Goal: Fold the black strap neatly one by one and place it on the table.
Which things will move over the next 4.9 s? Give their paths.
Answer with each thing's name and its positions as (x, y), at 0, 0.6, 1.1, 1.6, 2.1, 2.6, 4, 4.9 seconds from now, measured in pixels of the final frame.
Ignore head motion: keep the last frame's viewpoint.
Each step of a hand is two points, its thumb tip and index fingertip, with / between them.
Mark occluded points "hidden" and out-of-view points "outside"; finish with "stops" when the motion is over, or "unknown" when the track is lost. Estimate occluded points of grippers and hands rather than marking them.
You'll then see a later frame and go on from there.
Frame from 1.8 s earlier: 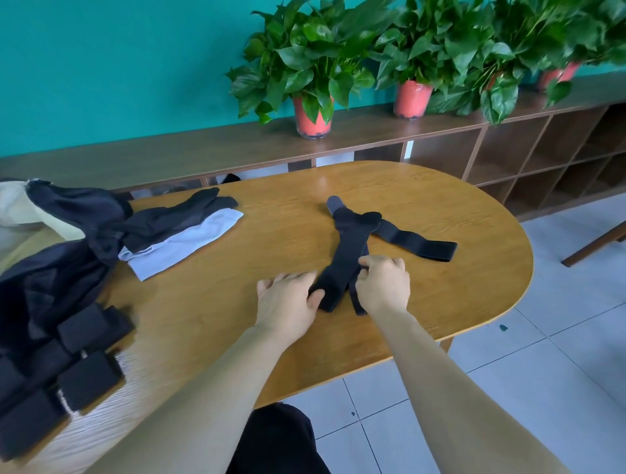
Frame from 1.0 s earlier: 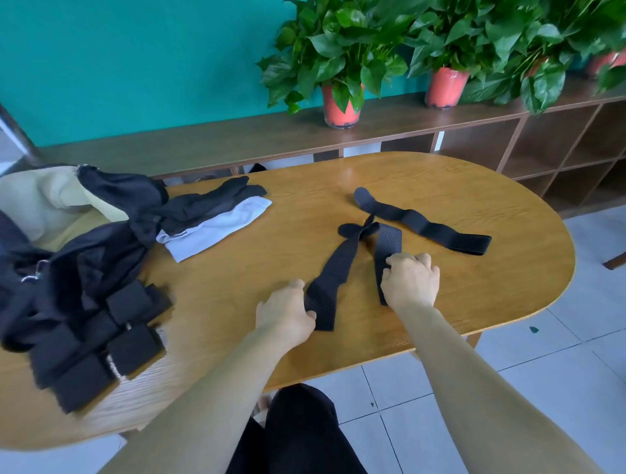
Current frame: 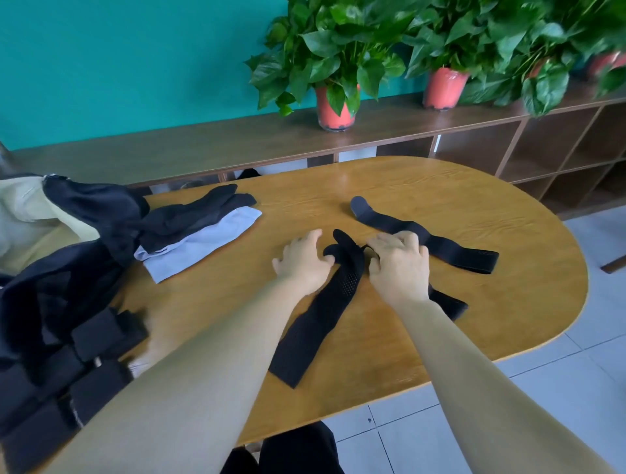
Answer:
black elastic strap: (325, 311) (314, 302) (292, 325) (321, 319) (312, 313) (269, 338) (259, 323) (249, 319)
black elastic strap: (438, 299) (426, 272) (418, 279) (412, 281) (415, 284) (400, 279) stops
left hand: (330, 253)/(320, 228) (341, 245)/(342, 248) (270, 244)/(264, 257) (271, 240)/(263, 222) (332, 340)/(305, 305) (261, 348)/(255, 305) (245, 410)/(260, 363) (245, 358)/(226, 318)
right hand: (380, 262)/(373, 249) (368, 264)/(361, 261) (368, 274)/(364, 264) (362, 275)/(361, 262) (363, 280)/(361, 274) (329, 307)/(321, 285) (284, 309)/(258, 291) (272, 344)/(285, 310)

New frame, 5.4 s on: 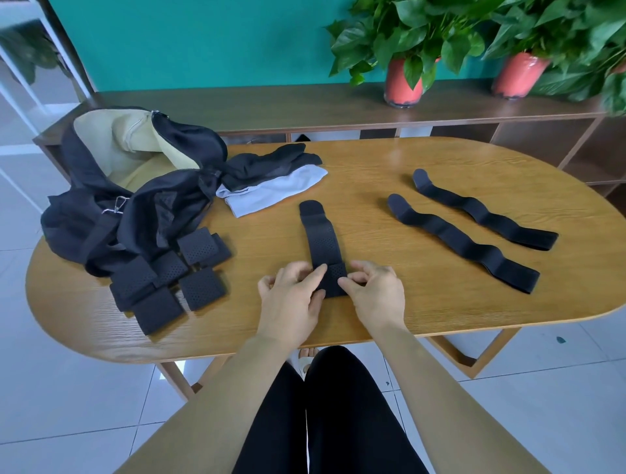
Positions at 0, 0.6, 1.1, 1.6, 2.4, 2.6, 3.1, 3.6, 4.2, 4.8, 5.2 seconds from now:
black elastic strap: (325, 250) (325, 250) (325, 247) (327, 247) (325, 263) (320, 263) (316, 263) (315, 262) (312, 266) (307, 268) (302, 266)
left hand: (319, 293)/(324, 267) (324, 283)/(329, 279) (315, 272)/(314, 255) (317, 267)/(313, 250) (320, 286)/(321, 271) (310, 278)/(309, 286) (307, 277)/(308, 275) (317, 282)/(310, 257) (298, 271)/(284, 290) (296, 269)/(290, 243) (298, 273)/(293, 254)
right hand: (342, 273)/(352, 256) (356, 299)/(340, 268) (342, 270)/(338, 273) (343, 267)/(342, 270) (341, 291)/(333, 278) (340, 274)/(336, 278) (338, 271)/(336, 269) (338, 272)/(335, 263) (325, 272)/(323, 275) (322, 267)/(326, 253) (315, 270)/(309, 257)

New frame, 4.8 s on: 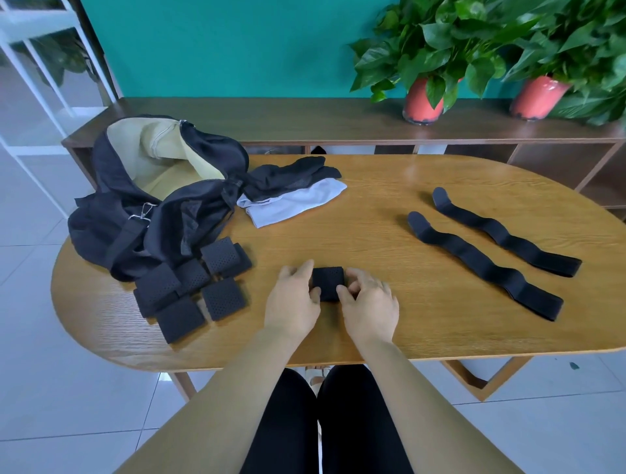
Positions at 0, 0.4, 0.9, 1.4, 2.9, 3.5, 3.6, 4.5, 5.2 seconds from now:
black elastic strap: (328, 283) (322, 281) (253, 284) hidden (252, 285) stops
black elastic strap: (481, 264) (481, 264) (481, 264) (481, 264) (387, 274) (380, 266) (379, 268) (369, 276) (368, 267)
left hand: (317, 284)/(311, 257) (319, 288)/(314, 268) (230, 318)/(247, 297) (270, 313)/(295, 296) (360, 275)/(362, 274) (384, 313)/(380, 289) (384, 313)/(379, 290) (339, 314)/(363, 289) (353, 289)/(350, 274)
right hand: (343, 282)/(347, 268) (335, 285)/(330, 272) (267, 283)/(258, 273) (342, 267)/(329, 254) (419, 276)/(402, 264) (390, 280)/(376, 262) (390, 270)/(375, 253) (397, 272)/(370, 249) (377, 296)/(382, 283)

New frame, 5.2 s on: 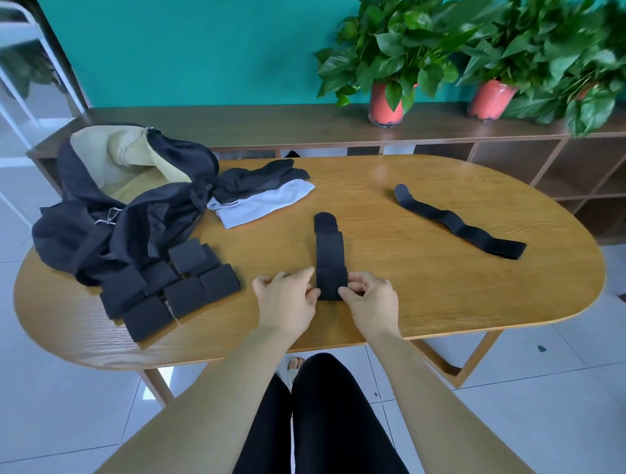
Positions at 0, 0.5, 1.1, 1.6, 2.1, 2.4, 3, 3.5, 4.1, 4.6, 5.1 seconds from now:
black elastic strap: (331, 259) (331, 257) (327, 274) (327, 259) (321, 257) (321, 257) (320, 272) (315, 272) (316, 270) (315, 277) (309, 284)
left hand: (316, 280)/(314, 266) (322, 280)/(327, 267) (319, 312)/(328, 296) (315, 279)/(314, 287) (315, 278)/(304, 291) (313, 277)/(309, 252) (318, 307)/(322, 285) (307, 286)/(304, 269) (305, 281)/(305, 263) (309, 305)/(315, 281) (300, 281)/(299, 270)
right hand: (340, 286)/(345, 273) (341, 284)/(346, 270) (346, 315)/(337, 290) (338, 289)/(337, 291) (336, 282)/(337, 285) (335, 280)/(339, 277) (343, 316)/(331, 288) (332, 286)/(330, 282) (332, 281)/(331, 280) (331, 296)/(327, 278) (325, 287)/(322, 292)

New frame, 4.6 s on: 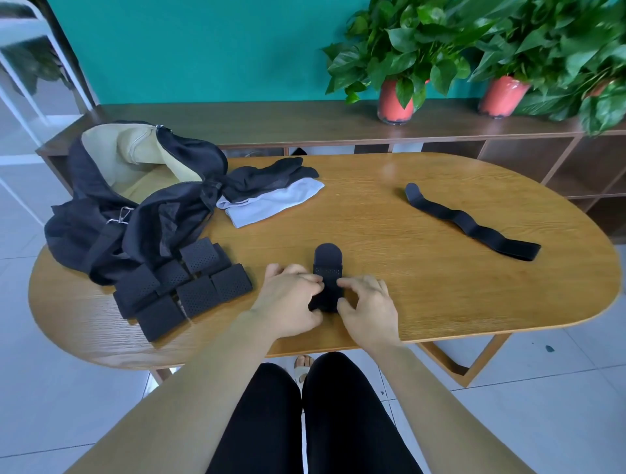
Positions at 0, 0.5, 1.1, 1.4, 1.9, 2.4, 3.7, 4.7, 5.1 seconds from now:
black elastic strap: (328, 279) (324, 284) (321, 289) (321, 287) (304, 276) (199, 253) (174, 263) stops
black elastic strap: (468, 224) (468, 224) (468, 224) (468, 224) (468, 224) (468, 224) (468, 224) (456, 222) (417, 232)
left hand: (321, 306)/(327, 281) (313, 282)/(311, 271) (312, 275)/(300, 285) (321, 285)/(304, 288) (289, 281)/(279, 292) (170, 252)/(167, 262) (299, 248)/(296, 244) (405, 259)/(405, 241) (363, 274)/(363, 248)
right hand: (343, 297)/(339, 279) (338, 288)/(334, 293) (338, 280)/(336, 283) (337, 279)/(338, 279) (318, 277)/(314, 265) (204, 246)/(199, 238) (350, 241)/(343, 236) (461, 250)/(454, 241) unknown

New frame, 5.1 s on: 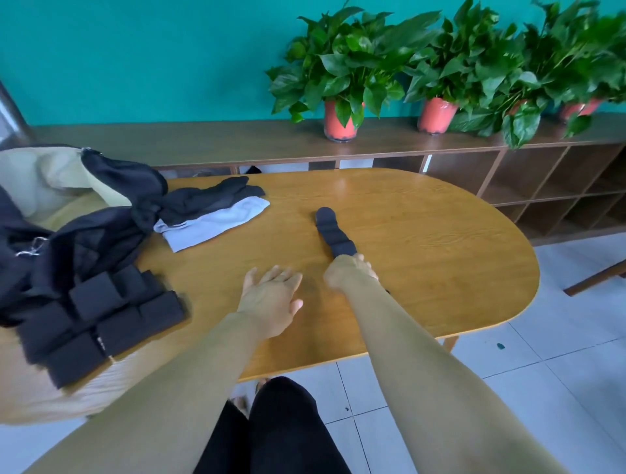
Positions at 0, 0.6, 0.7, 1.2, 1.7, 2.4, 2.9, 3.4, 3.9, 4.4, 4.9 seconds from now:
black elastic strap: (356, 246) (290, 268) (294, 269) (277, 288) (264, 291) (257, 288) (250, 279) (250, 277) (252, 277) (252, 287) (253, 284)
left hand: (299, 293)/(300, 266) (284, 293)/(284, 272) (299, 291)/(295, 271) (280, 333)/(279, 294) (261, 345)/(264, 301) (244, 347)/(265, 300) (250, 319)/(251, 290) (249, 306)/(240, 275) (249, 317)/(247, 292) (256, 334)/(258, 308) (251, 316)/(250, 298)

